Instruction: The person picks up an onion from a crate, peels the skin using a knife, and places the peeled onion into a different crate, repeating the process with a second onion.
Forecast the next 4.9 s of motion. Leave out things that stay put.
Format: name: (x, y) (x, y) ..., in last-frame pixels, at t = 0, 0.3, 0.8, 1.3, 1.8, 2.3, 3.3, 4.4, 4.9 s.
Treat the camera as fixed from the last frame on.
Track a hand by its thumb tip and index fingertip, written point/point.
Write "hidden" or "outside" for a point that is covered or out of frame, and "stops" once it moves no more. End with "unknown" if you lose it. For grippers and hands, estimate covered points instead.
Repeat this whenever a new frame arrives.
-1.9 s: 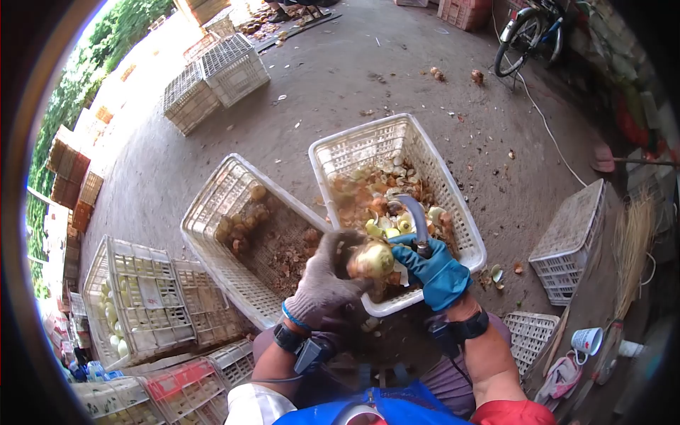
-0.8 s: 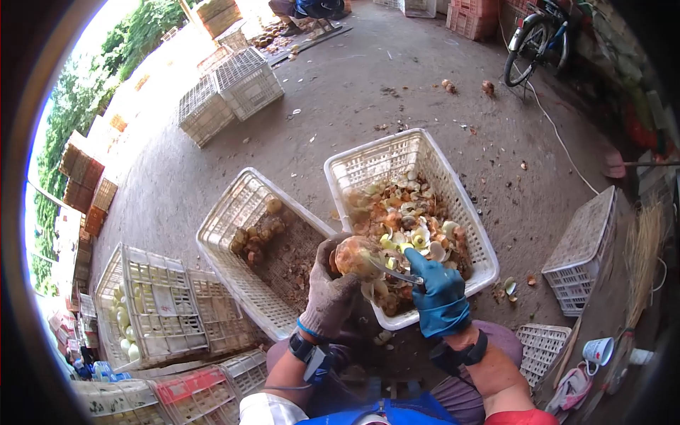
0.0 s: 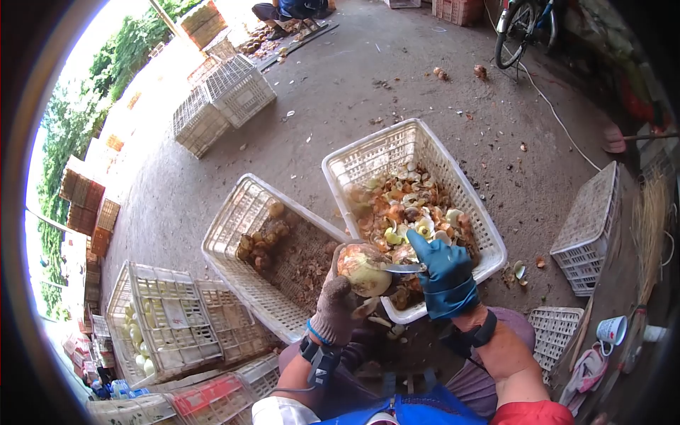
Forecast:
curved peeling knife: (402, 268) (414, 253) (410, 283) (441, 240) (433, 274) (412, 269) (446, 216) (452, 211) (453, 230)
large yellow onion: (363, 269) (368, 263) (397, 266) (379, 266) (359, 255) (371, 262) (384, 253) (390, 266) (397, 263)
left hand: (345, 281)/(361, 249) (359, 273)/(361, 242) (406, 303)/(401, 262) (392, 282)/(372, 238) (379, 271)/(350, 238) (388, 273)/(365, 243) (395, 289)/(366, 223) (390, 287)/(375, 234) (397, 288)/(374, 223)
right hand: (421, 263)/(407, 235) (403, 279)/(397, 260) (417, 273)/(416, 251) (437, 256)/(440, 233) (442, 278)/(435, 252) (434, 270)/(422, 242) (409, 260)/(406, 243) (431, 235)/(447, 205) (421, 262)/(417, 231)

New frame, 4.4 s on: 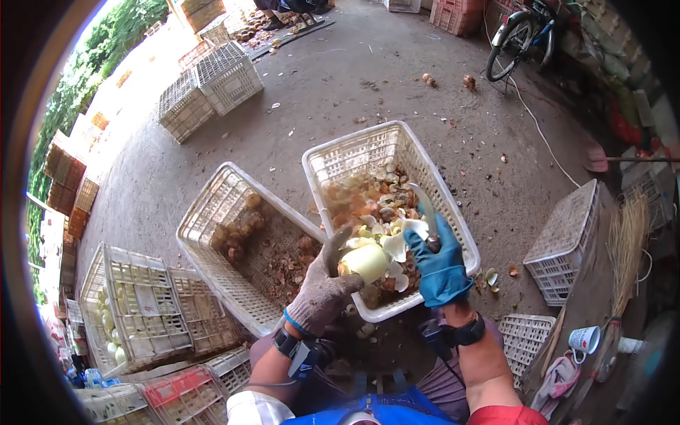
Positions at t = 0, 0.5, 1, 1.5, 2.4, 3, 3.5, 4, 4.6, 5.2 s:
curved peeling knife: (429, 212) (430, 230) (384, 256) (369, 259) (386, 236) (422, 221) (414, 237) (380, 264) (392, 263) (399, 235)
large yellow onion: (364, 262) (372, 259) (358, 257) (343, 246) (343, 251) (361, 258) (358, 255) (345, 253) (340, 250) (337, 251)
left hand: (364, 283)/(352, 230) (371, 284)/(351, 218) (362, 265)/(344, 227) (322, 242)/(339, 230) (342, 257)/(324, 221) (370, 268)/(347, 225) (351, 255)/(350, 223) (347, 259)/(335, 217) (361, 259)/(319, 209) (344, 258)/(321, 213)
right hand: (407, 234)/(424, 206) (395, 259)/(394, 229) (393, 253)/(393, 240) (392, 263)/(379, 232) (381, 254)/(379, 244) (388, 244)/(388, 236) (401, 247)/(412, 219) (403, 265)/(386, 236) (390, 267)/(379, 244) (384, 257)/(382, 241)

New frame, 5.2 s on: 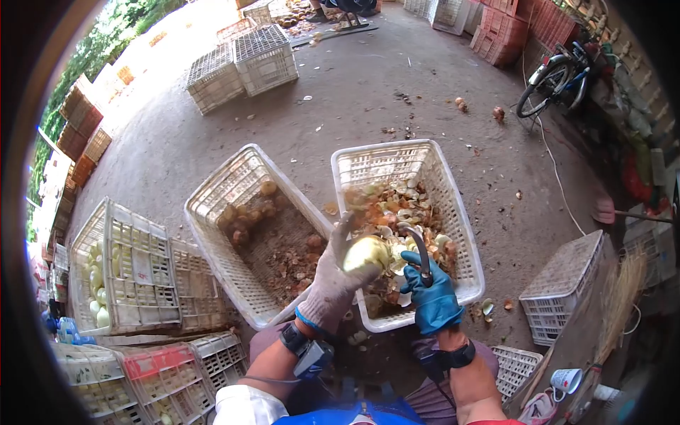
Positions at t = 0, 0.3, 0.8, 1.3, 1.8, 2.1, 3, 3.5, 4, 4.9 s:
curved peeling knife: (423, 253) (395, 278) (418, 268) (418, 251) (398, 245) (399, 252) (405, 249) (394, 261) (411, 267) (405, 268)
large yellow onion: (367, 258) (367, 255) (379, 271) (329, 251) (82, 250) hidden hidden hidden hidden hidden
reddish-brown onion: hidden hidden hidden hidden hidden hidden (237, 228) (298, 225) (371, 244) (370, 247)
left hand: (375, 266)/(355, 217) (357, 251)/(371, 227) (390, 282)/(370, 222) (318, 246)/(317, 217) (84, 262)/(97, 244) (174, 244)/(175, 240) (254, 238)/(239, 232) (278, 222)/(301, 226) (345, 243)/(376, 245) (377, 252)/(368, 222)
right hand: (405, 271)/(405, 255) (409, 279)/(408, 252) (408, 279)/(409, 260) (401, 275)/(398, 265) (382, 272)/(379, 264) (375, 283)/(377, 269) (381, 264)/(405, 247) (376, 277)/(381, 265) (410, 275)/(409, 256) (420, 282)/(417, 259)

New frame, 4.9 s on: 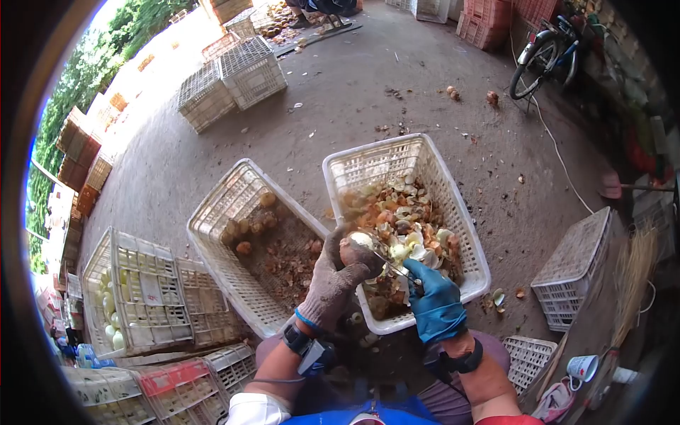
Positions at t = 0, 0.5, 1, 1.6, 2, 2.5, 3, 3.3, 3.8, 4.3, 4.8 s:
curved peeling knife: (399, 270) (396, 273) (392, 272) (408, 269) (377, 308) (423, 254) (381, 284) (380, 288) (386, 293) (399, 286) (416, 259)
reddish-brown onion: (359, 253) (358, 266) (359, 269) (380, 282) (370, 275) (360, 270) (374, 280) (373, 282) (379, 285) (385, 288) (358, 267)
left hand: (365, 258)/(356, 228) (352, 262)/(360, 247) (374, 281)/(371, 260) (377, 276)/(386, 272) (348, 259)/(374, 259) (369, 282)/(365, 247) (385, 292)/(373, 255) (388, 302)/(371, 259) (397, 303)/(377, 262) (392, 310)/(381, 263) (380, 285)/(358, 244)
right hand: (416, 283)/(411, 260) (419, 279)/(412, 252) (387, 300)/(381, 286) (400, 281)/(403, 266) (388, 293)/(390, 271) (416, 267)/(420, 239) (414, 281)/(407, 256) (411, 285)/(407, 262) (413, 286)/(410, 265) (422, 289)/(417, 261) (405, 286)/(403, 271)

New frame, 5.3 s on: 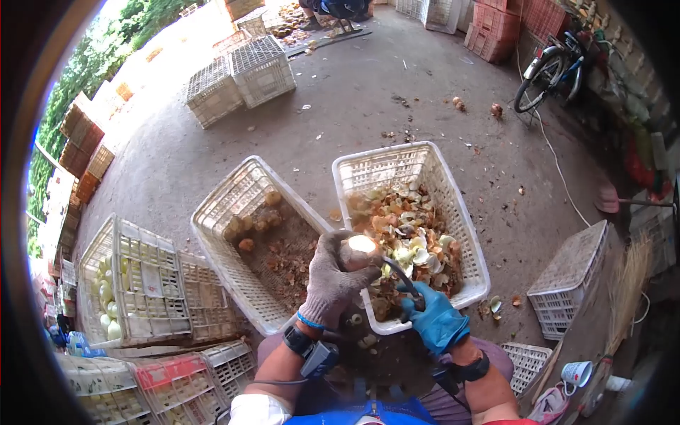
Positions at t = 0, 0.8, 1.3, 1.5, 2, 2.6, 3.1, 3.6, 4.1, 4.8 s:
curved peeling knife: (405, 280) (397, 269) (424, 249) (426, 248) (416, 266) (419, 253) (435, 254) (398, 272) (405, 277) (406, 275)
reddish-brown onion: (359, 253) (360, 249) (363, 249) (374, 256) (394, 268) (395, 274) (383, 269) (361, 256) (365, 259) (372, 263)
left hand: (377, 270)/(352, 235) (384, 258)/(352, 230) (383, 263)/(357, 231) (394, 276)/(370, 236) (400, 288)/(388, 245) (399, 295)/(392, 253) (397, 286)/(377, 246) (372, 271)/(358, 234) (382, 281)/(360, 234) (391, 280)/(367, 240)
right hand: (403, 306)/(402, 291) (408, 277)/(409, 257) (402, 269)/(402, 258) (405, 266)/(412, 244) (413, 276)/(414, 262) (410, 279)/(411, 273) (430, 265)/(435, 264) (409, 278)/(407, 259) (423, 282)/(411, 258) (415, 274)/(412, 259)

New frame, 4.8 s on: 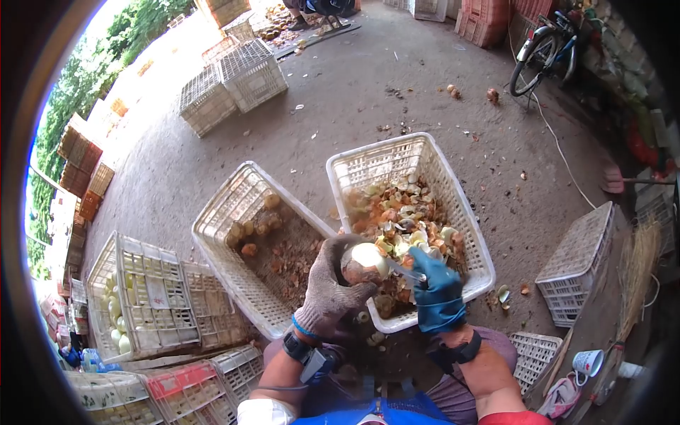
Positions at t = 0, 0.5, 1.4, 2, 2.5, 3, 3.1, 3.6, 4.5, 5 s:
curved peeling knife: (404, 273) (408, 265) (453, 254) (409, 274) (411, 272) (420, 261) (423, 268) (443, 235) (432, 254) (385, 265)
reddish-brown onion: (364, 265) (372, 279) (373, 265) (369, 260) (369, 265) (384, 280) (387, 284) (381, 276) (384, 271) (357, 251)
left hand: (384, 281)/(358, 241) (382, 295)/(371, 254) (369, 273)/(373, 243) (380, 273)/(366, 237) (386, 277)/(369, 243) (393, 295)/(383, 256) (396, 302)/(390, 260) (389, 287)/(385, 257) (378, 273)/(387, 252) (337, 253)/(363, 239)
right hand: (413, 272)/(409, 256) (395, 281)/(396, 261) (439, 256)/(441, 250) (425, 280)/(419, 253) (420, 271)/(417, 252) (404, 280)/(404, 254) (408, 278)/(406, 261) (422, 257)/(428, 260) (424, 263)/(427, 246) (409, 274)/(402, 240)

